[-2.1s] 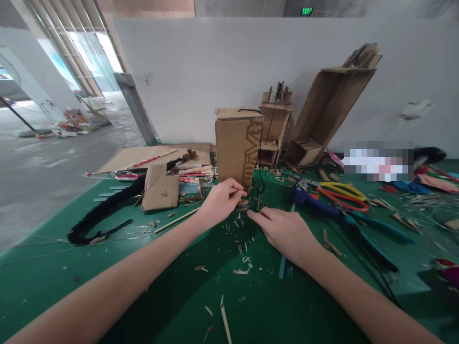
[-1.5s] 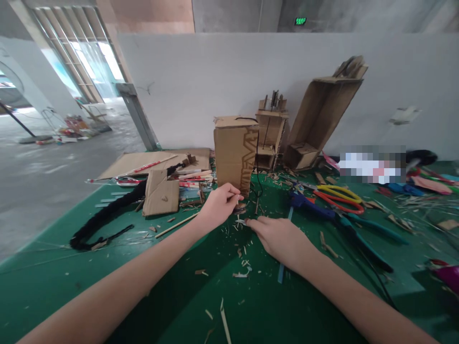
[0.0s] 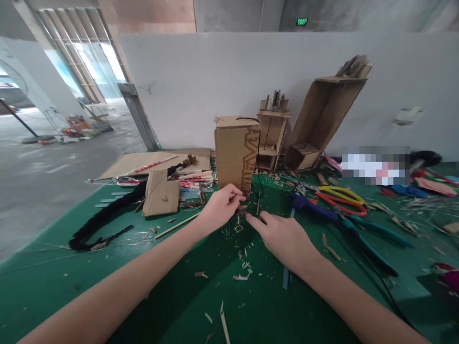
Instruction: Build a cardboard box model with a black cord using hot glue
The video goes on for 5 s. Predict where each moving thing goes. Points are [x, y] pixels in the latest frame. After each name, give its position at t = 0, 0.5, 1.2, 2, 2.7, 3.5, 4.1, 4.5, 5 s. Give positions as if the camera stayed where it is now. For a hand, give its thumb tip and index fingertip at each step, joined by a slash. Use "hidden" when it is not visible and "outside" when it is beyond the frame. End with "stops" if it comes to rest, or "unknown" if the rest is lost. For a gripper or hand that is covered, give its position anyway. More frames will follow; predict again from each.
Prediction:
right hand: [268, 228]/[248, 217] [264, 233]/[248, 225] [258, 226]/[246, 223] [262, 228]/[247, 222] [261, 228]/[246, 222] stops

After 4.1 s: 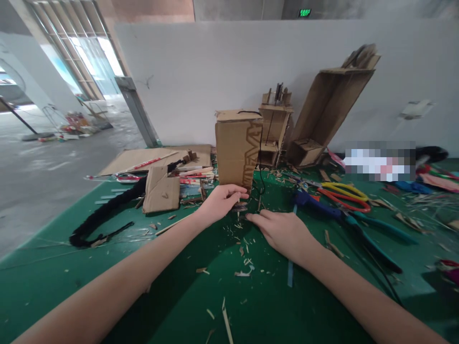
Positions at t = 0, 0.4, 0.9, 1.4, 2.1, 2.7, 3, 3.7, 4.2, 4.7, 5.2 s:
left hand: [242, 193]/[249, 192] [242, 193]/[250, 192] [241, 192]/[249, 193] [244, 194]/[250, 193] [242, 194]/[249, 194] [241, 194]/[248, 193] [242, 194]/[248, 194] [242, 199]/[249, 194] [241, 196]/[246, 196] [246, 228]/[251, 202] [244, 221]/[250, 193]
right hand: [263, 225]/[248, 218] [262, 225]/[248, 220] [261, 224]/[247, 219] [263, 225]/[248, 219] [263, 225]/[248, 219] [265, 222]/[248, 213] [263, 225]/[247, 219] [265, 224]/[252, 219] [267, 222]/[255, 216] [256, 216]/[252, 211] [259, 215]/[252, 204]

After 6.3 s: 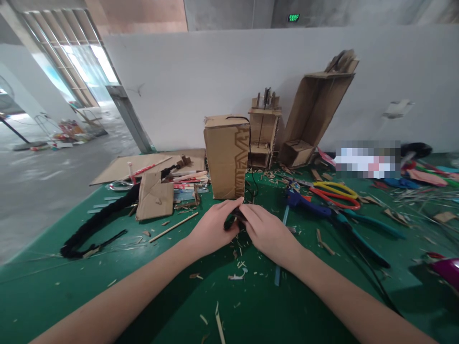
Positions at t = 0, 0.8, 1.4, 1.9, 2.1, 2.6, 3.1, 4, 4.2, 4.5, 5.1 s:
small cardboard wheel on a wooden axle: [238, 214] [239, 210] [240, 210] [234, 203] [232, 201] [232, 204] [233, 208] [235, 209] [234, 208] [232, 205] [227, 201]
left hand: [233, 224]/[244, 200] [240, 223]/[240, 196] [236, 214]/[239, 205] [230, 209]/[231, 201] [230, 206]/[231, 199] [227, 207]/[235, 196] [227, 212]/[238, 202] [227, 213]/[237, 206] [227, 212]/[237, 206] [227, 210]/[236, 204] [232, 206]/[233, 197]
right hand: [248, 220]/[236, 209] [253, 218]/[239, 210] [252, 216]/[244, 204] [252, 224]/[257, 223] [256, 219]/[258, 221] [254, 219]/[253, 218] [251, 219]/[252, 221] [251, 219]/[253, 222] [250, 218]/[253, 221] [250, 220]/[252, 223] [266, 204]/[262, 203]

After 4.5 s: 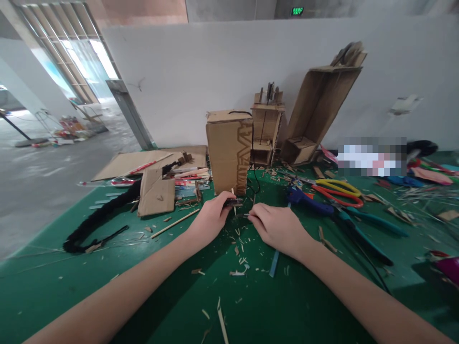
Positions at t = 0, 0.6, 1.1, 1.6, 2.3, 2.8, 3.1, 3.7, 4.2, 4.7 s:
right hand: [252, 217]/[254, 220] [269, 201]/[264, 200] [259, 216]/[255, 215] [253, 215]/[260, 219] [248, 213]/[257, 215] [248, 217]/[256, 218] [248, 220]/[257, 221] [249, 215]/[256, 220] [249, 218]/[257, 222] [252, 215]/[256, 220]

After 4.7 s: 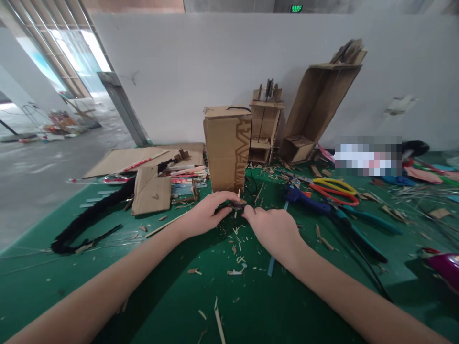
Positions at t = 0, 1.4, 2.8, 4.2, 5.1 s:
right hand: [250, 214]/[253, 218] [247, 217]/[252, 220] [255, 222]/[252, 223] [249, 218]/[253, 221] [257, 224]/[253, 226]

